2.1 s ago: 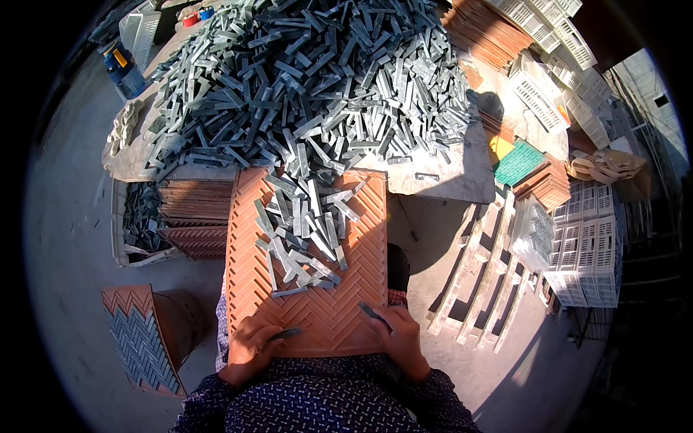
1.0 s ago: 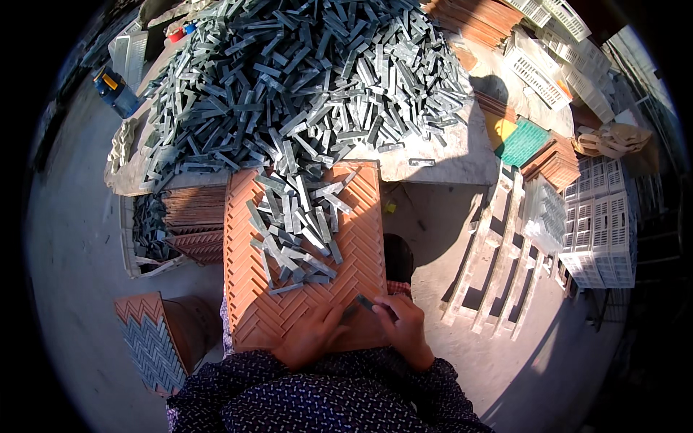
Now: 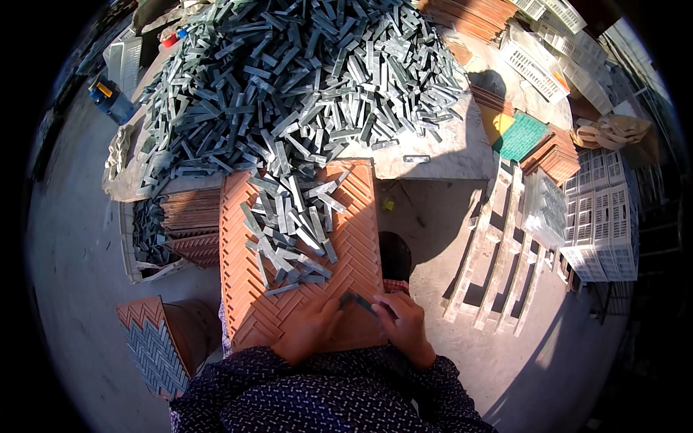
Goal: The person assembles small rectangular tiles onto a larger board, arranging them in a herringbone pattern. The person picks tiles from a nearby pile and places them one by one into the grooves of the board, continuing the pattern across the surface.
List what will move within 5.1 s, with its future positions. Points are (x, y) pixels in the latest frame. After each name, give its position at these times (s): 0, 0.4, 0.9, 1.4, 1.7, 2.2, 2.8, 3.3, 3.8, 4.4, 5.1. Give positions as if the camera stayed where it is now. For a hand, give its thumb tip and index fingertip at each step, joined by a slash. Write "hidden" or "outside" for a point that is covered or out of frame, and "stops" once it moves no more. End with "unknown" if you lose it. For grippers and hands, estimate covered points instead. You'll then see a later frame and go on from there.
gray rectangular tile: hidden hidden (328, 265) (346, 285) (289, 270) (289, 270) (299, 277) (332, 268) (366, 297) (362, 293) (358, 292)
gray rectangular tile: (281, 289) (275, 293) (293, 288) (299, 297) (299, 299) (298, 302) (302, 298) (302, 293) (320, 297) (338, 296) (341, 290)
bunch of loose gray tiles: (291, 227) (291, 227) (291, 227) (291, 227) (290, 213) (283, 189) (269, 198) stops
left hand: (338, 317)/(339, 303) (320, 308)/(321, 296) (282, 299)/(280, 288) (298, 310)/(295, 291) (307, 281)/(309, 248) (283, 212)/(288, 186) (291, 301)/(293, 278) (300, 303)/(304, 295) (314, 311)/(316, 290) (335, 310)/(333, 295) (334, 306)/(340, 289)
right hand: (376, 306)/(379, 297) (345, 288)/(346, 276) (352, 279)/(353, 267) (366, 296)/(364, 288) (337, 261)/(340, 236) (297, 226)/(307, 193) (326, 285)/(320, 266) (354, 281)/(348, 272) (384, 304)/(381, 294) (375, 298)/(375, 292) (369, 293)/(368, 286)

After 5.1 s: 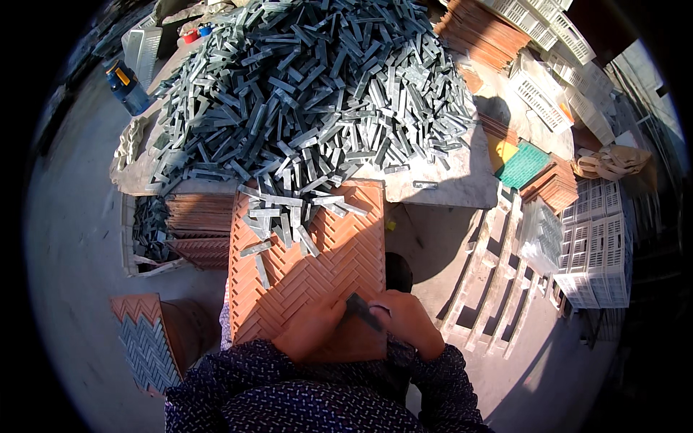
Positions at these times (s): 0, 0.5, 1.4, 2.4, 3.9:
gray rectangular tile: (351, 209) (363, 215) (368, 302) stops
gray rectangular tile: hidden (320, 246) (345, 298) (353, 299) (351, 294)
left hand: (337, 319)/(345, 303) (312, 247)/(316, 239) (339, 307)/(342, 291) (344, 308)/(354, 287) (333, 297)/(341, 276)
right hand: (373, 308)/(372, 302) (367, 220)/(371, 206) (378, 309)/(379, 300) (374, 309)/(369, 292) (350, 224)/(351, 212)

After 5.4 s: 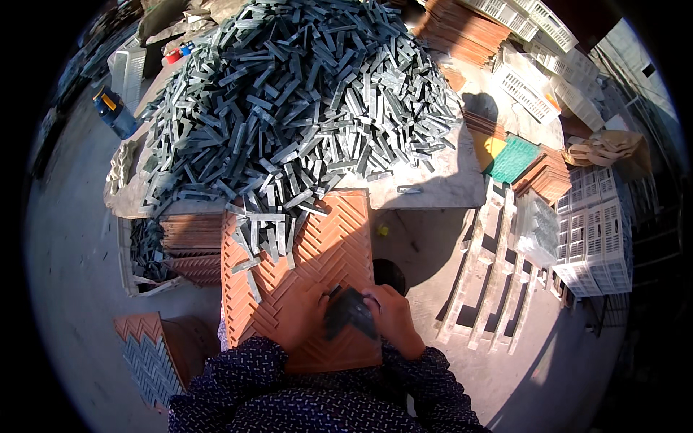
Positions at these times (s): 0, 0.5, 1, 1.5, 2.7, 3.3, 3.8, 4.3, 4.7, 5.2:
gray rectangular tile: hidden hidden hidden hidden (291, 246) (300, 256) (361, 288) stops
gray rectangular tile: hidden hidden hidden hidden (282, 260) (281, 272) (331, 285) stops
left hand: (324, 297)/(327, 290) (333, 295)/(338, 282) (326, 310)/(334, 294) (332, 314)/(337, 299) (281, 262)/(290, 258) (284, 290)/(280, 270) (328, 296)/(326, 281) (332, 293)/(334, 281) (327, 293)/(332, 277) (317, 305)/(325, 286)
right hand: (367, 299)/(366, 292) (365, 298)/(366, 290) (366, 304)/(367, 295) (365, 302)/(365, 294) (304, 255)/(294, 233) (322, 258)/(310, 239) (369, 297)/(369, 284) (366, 293)/(369, 284) (373, 280)/(372, 272) (377, 281)/(375, 276)

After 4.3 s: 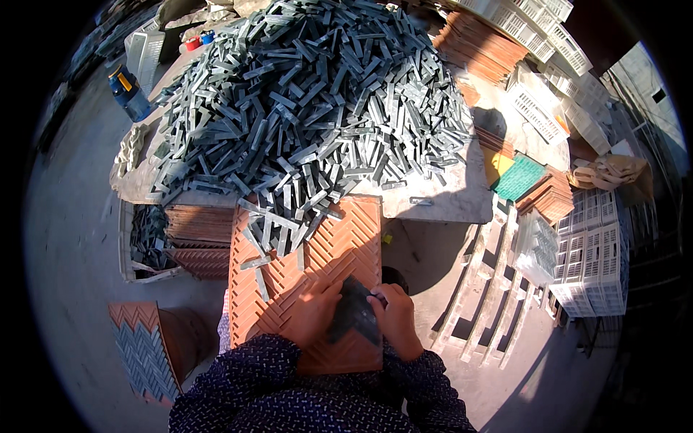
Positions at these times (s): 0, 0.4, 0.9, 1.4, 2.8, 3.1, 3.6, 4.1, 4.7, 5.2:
gray rectangular tile: hidden hidden hidden hidden hidden (365, 256) (368, 279) stops
gray rectangular tile: hidden hidden hidden hidden hidden (301, 276) (319, 283) (333, 278) (337, 280) (335, 284)
left hand: (338, 297)/(340, 285) (333, 297)/(339, 281) (321, 308)/(332, 290) (340, 315)/(354, 290) (270, 268)/(271, 258) (283, 286)/(287, 274) (307, 296)/(306, 282) (324, 292)/(323, 281) (329, 293)/(327, 283) (323, 285)/(328, 288)
right hand: (370, 299)/(374, 291) (378, 287)/(378, 280) (383, 288)/(380, 283) (362, 278)/(364, 275) (316, 234)/(315, 226) (367, 259)/(357, 250) (370, 281)/(359, 275) (372, 283)/(372, 274) (369, 281)/(370, 274) (350, 283)/(345, 271)

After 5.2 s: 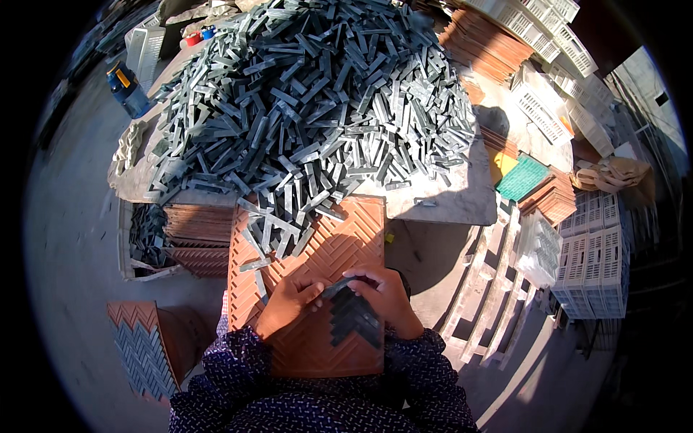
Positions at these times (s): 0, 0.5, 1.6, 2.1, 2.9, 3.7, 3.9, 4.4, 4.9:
gray rectangular tile: hidden hidden hidden (340, 198) (369, 275) stops
gray rectangular tile: hidden hidden hidden (303, 219) (343, 260) (341, 270) stops
left hand: (324, 287)/(330, 290) (327, 297)/(323, 290) (337, 292)/(335, 281) (309, 247)/(308, 236) (339, 266)/(336, 251) (329, 286)/(333, 271) (331, 285)/(334, 270) (326, 278)/(331, 265) (306, 241)/(295, 232)
right hand: (351, 285)/(347, 273) (381, 276)/(383, 261) (356, 270)/(356, 264) (337, 222)/(339, 210) (372, 283)/(374, 273) (370, 273)/(370, 264) (358, 266)/(359, 256) (331, 235)/(328, 227) (338, 223)/(338, 212)

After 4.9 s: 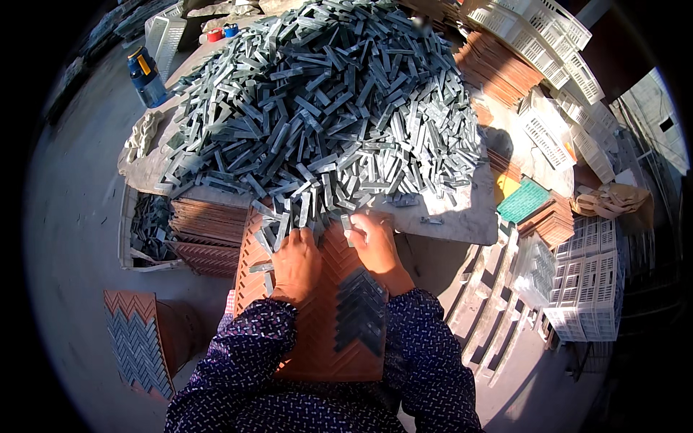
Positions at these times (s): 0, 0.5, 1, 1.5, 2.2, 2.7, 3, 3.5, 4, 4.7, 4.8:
gray rectangular tile: (348, 228) (378, 273) stops
gray rectangular tile: hidden hidden hidden hidden (344, 210) (380, 266) (377, 266) (374, 262) stops
gray rectangular tile: hidden hidden (320, 255) (329, 252) (334, 260) (347, 257) (343, 256) (351, 259) (352, 264) (351, 258) (349, 258)
left hand: (315, 248)/(305, 238) (306, 247)/(303, 239) (337, 272)/(337, 266) (332, 267)/(333, 260) (321, 269)/(323, 266) (335, 265)/(339, 256) (332, 263)/(335, 254) (337, 269)/(345, 262) (337, 272)/(342, 260) stops
right hand: (348, 233)/(349, 223) (378, 275)/(377, 265) (372, 271)/(372, 263) (370, 266)/(371, 259) (341, 219)/(346, 211) (383, 274)/(390, 268) (382, 276)/(389, 269) (376, 267)/(382, 261) (365, 255)/(361, 250) (386, 270)/(387, 263) (382, 270)/(384, 261)

